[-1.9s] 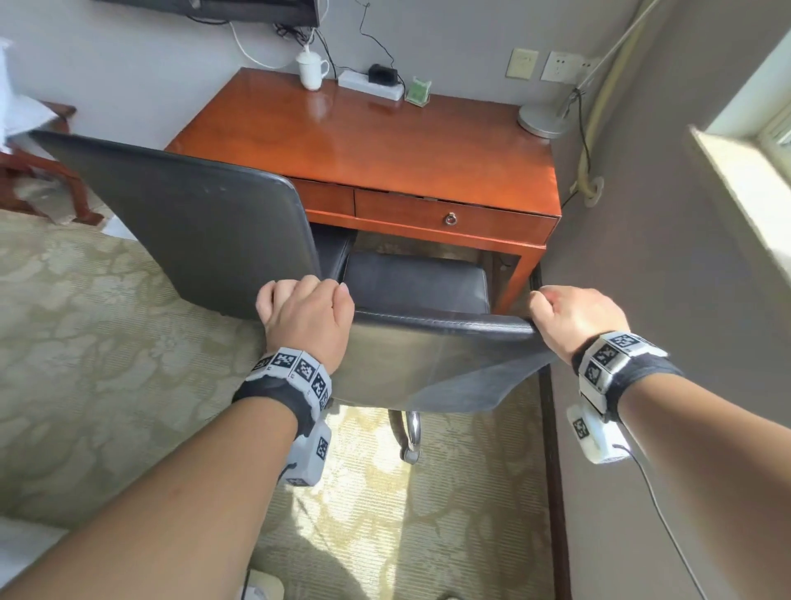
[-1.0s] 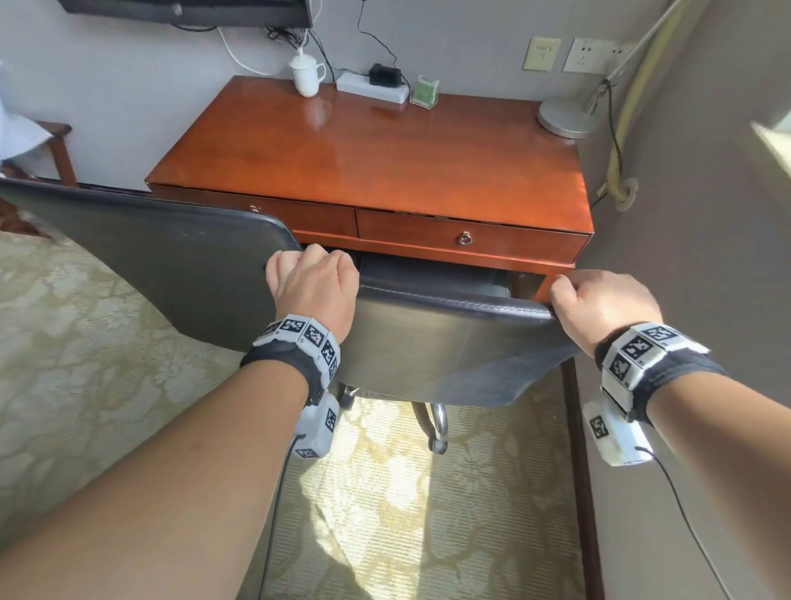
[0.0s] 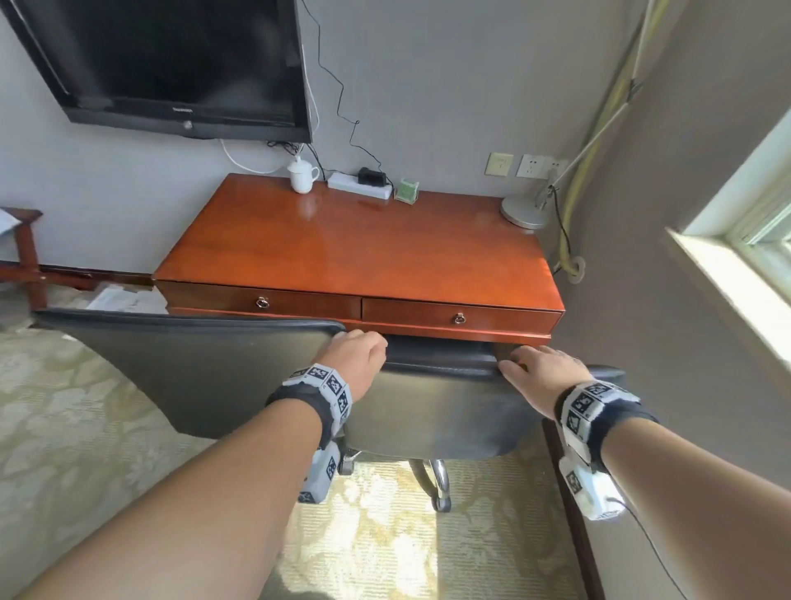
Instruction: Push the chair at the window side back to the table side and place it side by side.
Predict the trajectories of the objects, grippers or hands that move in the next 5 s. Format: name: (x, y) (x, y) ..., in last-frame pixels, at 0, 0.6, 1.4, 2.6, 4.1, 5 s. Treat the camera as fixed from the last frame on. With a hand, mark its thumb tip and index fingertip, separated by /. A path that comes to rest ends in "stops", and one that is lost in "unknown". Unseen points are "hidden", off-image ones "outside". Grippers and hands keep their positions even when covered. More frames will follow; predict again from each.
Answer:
black leather swivel chair: (442, 411) (408, 406) (404, 403) (426, 391) stops
black leather swivel chair: (210, 371) (194, 366) (203, 378) (209, 381) (216, 389) (224, 363)
left hand: (369, 346)/(382, 352) (284, 343)/(293, 317) (250, 339)/(251, 335) (114, 332)/(158, 310) (114, 309)/(141, 274) (147, 295)/(158, 284)
right hand: (504, 360)/(515, 370) (367, 367)/(405, 360) (368, 357)/(408, 364) (239, 324)/(288, 329) (235, 315)/(274, 355) (227, 290)/(223, 298)

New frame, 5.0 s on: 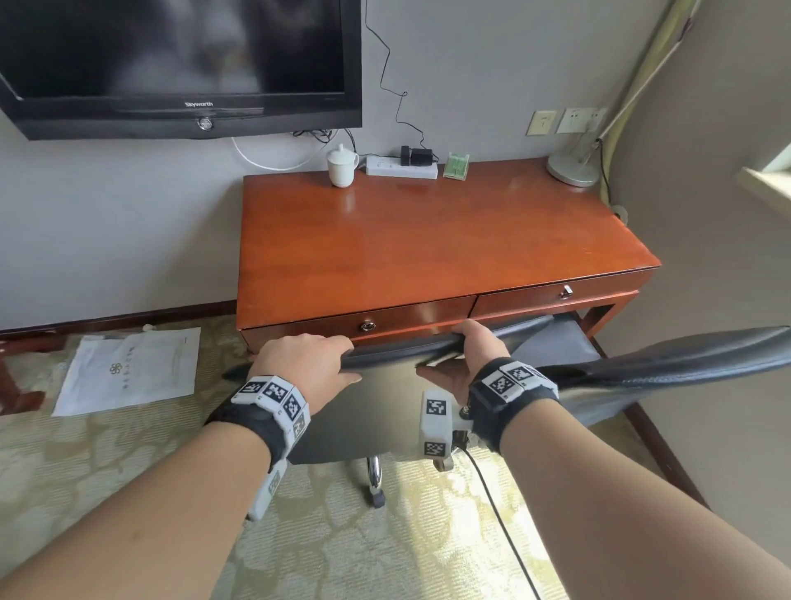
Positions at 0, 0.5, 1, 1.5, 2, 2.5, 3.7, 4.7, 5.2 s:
black leather swivel chair: (612, 386) (612, 386) (612, 386) (618, 396) (633, 389) (650, 397) (635, 376) (639, 362) (631, 355)
black leather swivel chair: (373, 406) (380, 392) (373, 393) (369, 397) (375, 366) stops
left hand: (362, 365)/(349, 346) (370, 343)/(353, 334) (352, 366)/(333, 350) (584, 339)/(566, 293) (654, 379)/(646, 359) (641, 395)/(649, 358) (613, 348)/(616, 332) (625, 332)/(624, 328) (620, 324)/(616, 316)
right hand: (445, 334)/(445, 344) (450, 313)/(454, 320) (472, 344)/(472, 359) (729, 398)/(725, 407) (732, 324)/(750, 344) outside/(730, 359) (772, 351)/(715, 331) (745, 328)/(731, 318) (731, 314)/(734, 307)

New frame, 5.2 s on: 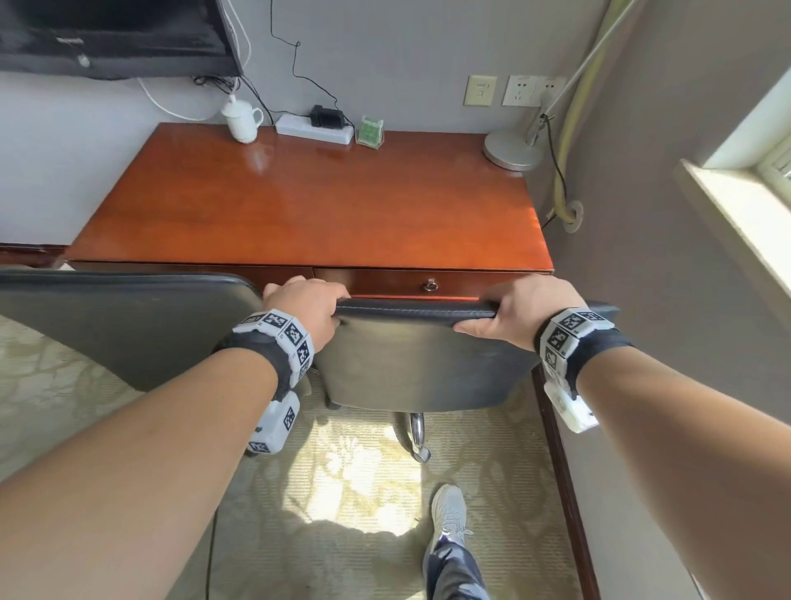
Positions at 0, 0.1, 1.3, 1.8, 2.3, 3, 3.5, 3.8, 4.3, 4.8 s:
black leather swivel chair: (420, 359) (421, 363) (408, 345) (414, 343) (419, 325) (424, 325) (426, 315) (407, 312) (389, 304) (389, 304)
black leather swivel chair: (142, 324) (142, 324) (142, 324) (142, 324) (142, 324) (142, 324) (142, 324) (134, 283) (200, 308) (189, 301)
left hand: (335, 312)/(347, 304) (341, 319)/(352, 305) (336, 294)/(327, 285) (339, 295)/(327, 292) (359, 282)/(349, 269) (361, 283)/(350, 273) (361, 275)/(361, 254) (232, 262)/(229, 209) (134, 230)/(105, 200) (53, 221)/(69, 253)
right hand: (456, 324)/(496, 319) (459, 329)/(497, 323) (437, 303)/(480, 300) (436, 307)/(480, 304) (461, 284)/(501, 283) (463, 281)/(510, 283) (457, 276)/(499, 280) (449, 274)/(486, 279) (262, 175)/(288, 180) (156, 230)/(214, 240)

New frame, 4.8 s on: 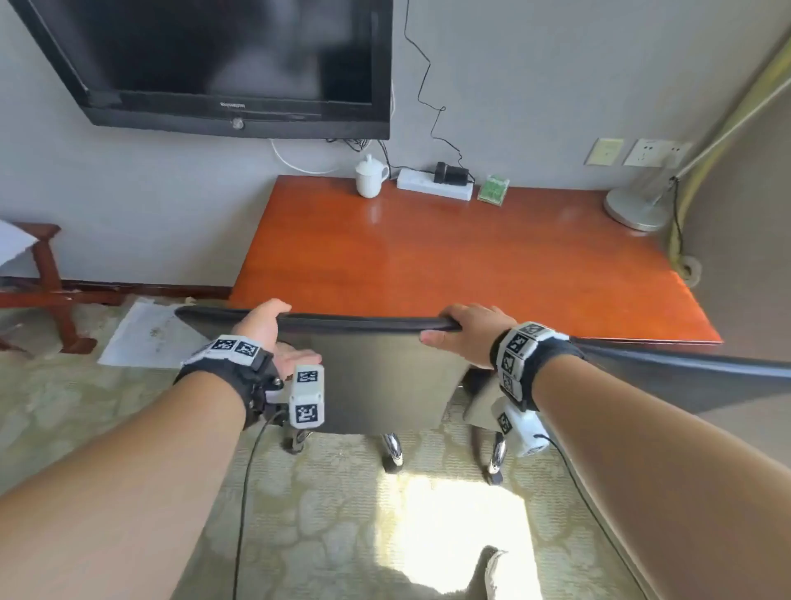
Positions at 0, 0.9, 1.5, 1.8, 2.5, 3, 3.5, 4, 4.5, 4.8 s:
black leather swivel chair: (618, 386) (618, 386) (637, 399) (659, 405) (594, 393) (583, 395) (595, 390) (531, 380) stops
black leather swivel chair: (358, 374) (349, 364) (349, 364) (349, 364) (343, 369) (327, 375) (329, 374) (367, 381) (346, 376) (346, 376)
left hand: (293, 310)/(285, 336) (441, 410)/(417, 426) (623, 363)/(587, 355) (641, 394)/(605, 389) (462, 341)/(447, 291) (430, 339)/(416, 342) (428, 343)/(413, 337) (380, 322)/(364, 297) (300, 242)/(289, 246) (352, 183)/(347, 186)
right hand: (417, 327)/(439, 327) (642, 388)/(642, 432) (735, 352)/(740, 369) (750, 365)/(764, 372) (673, 341)/(673, 374) (572, 331)/(565, 349) (562, 334)/(549, 347) (534, 324)/(534, 358) (486, 298)/(495, 319) (512, 263)/(519, 283)

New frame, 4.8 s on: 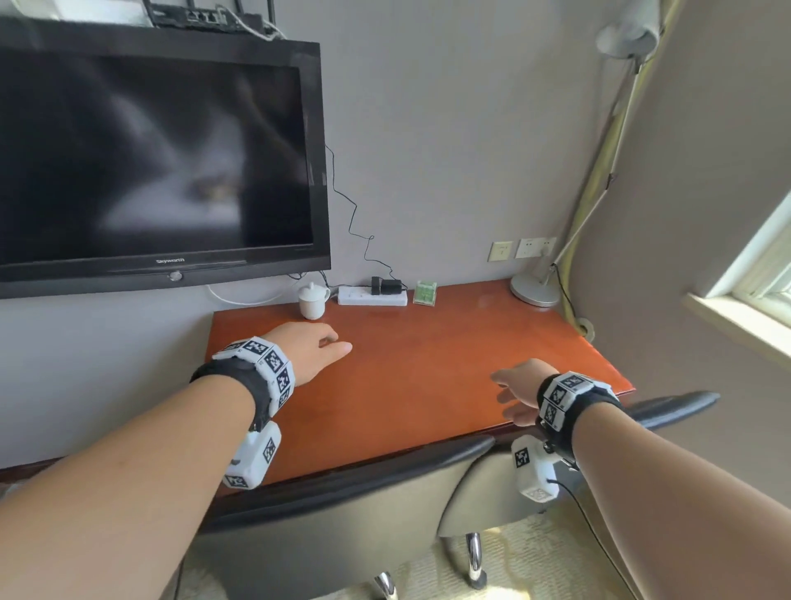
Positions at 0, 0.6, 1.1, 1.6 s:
black leather swivel chair: (334, 526) (334, 526) (375, 517) (361, 509)
left hand: (347, 341)/(334, 339) (325, 410)/(330, 399) (217, 547)/(306, 485) (244, 516)/(304, 465)
right hand: (491, 378)/(499, 394) (436, 431)/(451, 472) (373, 477)/(354, 518) (370, 467)/(359, 510)

